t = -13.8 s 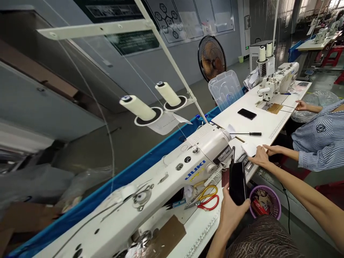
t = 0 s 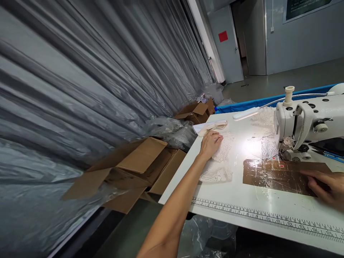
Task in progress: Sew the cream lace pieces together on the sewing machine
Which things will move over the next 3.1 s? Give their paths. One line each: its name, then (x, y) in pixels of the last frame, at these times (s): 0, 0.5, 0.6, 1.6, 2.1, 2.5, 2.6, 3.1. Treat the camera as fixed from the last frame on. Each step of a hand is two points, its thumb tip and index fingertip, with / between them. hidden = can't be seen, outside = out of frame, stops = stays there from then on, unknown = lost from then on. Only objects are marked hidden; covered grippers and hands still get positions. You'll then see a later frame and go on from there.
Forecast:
cream lace piece: (223, 148) (223, 148) (223, 148) (270, 179) (271, 173) (272, 173) (271, 172) (265, 170)
right hand: (309, 177)/(299, 173) (309, 178)/(299, 173) (309, 178)/(299, 172) (288, 167)/(287, 169) (285, 167)/(286, 168) (285, 169)/(286, 168) (286, 172)/(283, 168) (291, 168)/(285, 168)

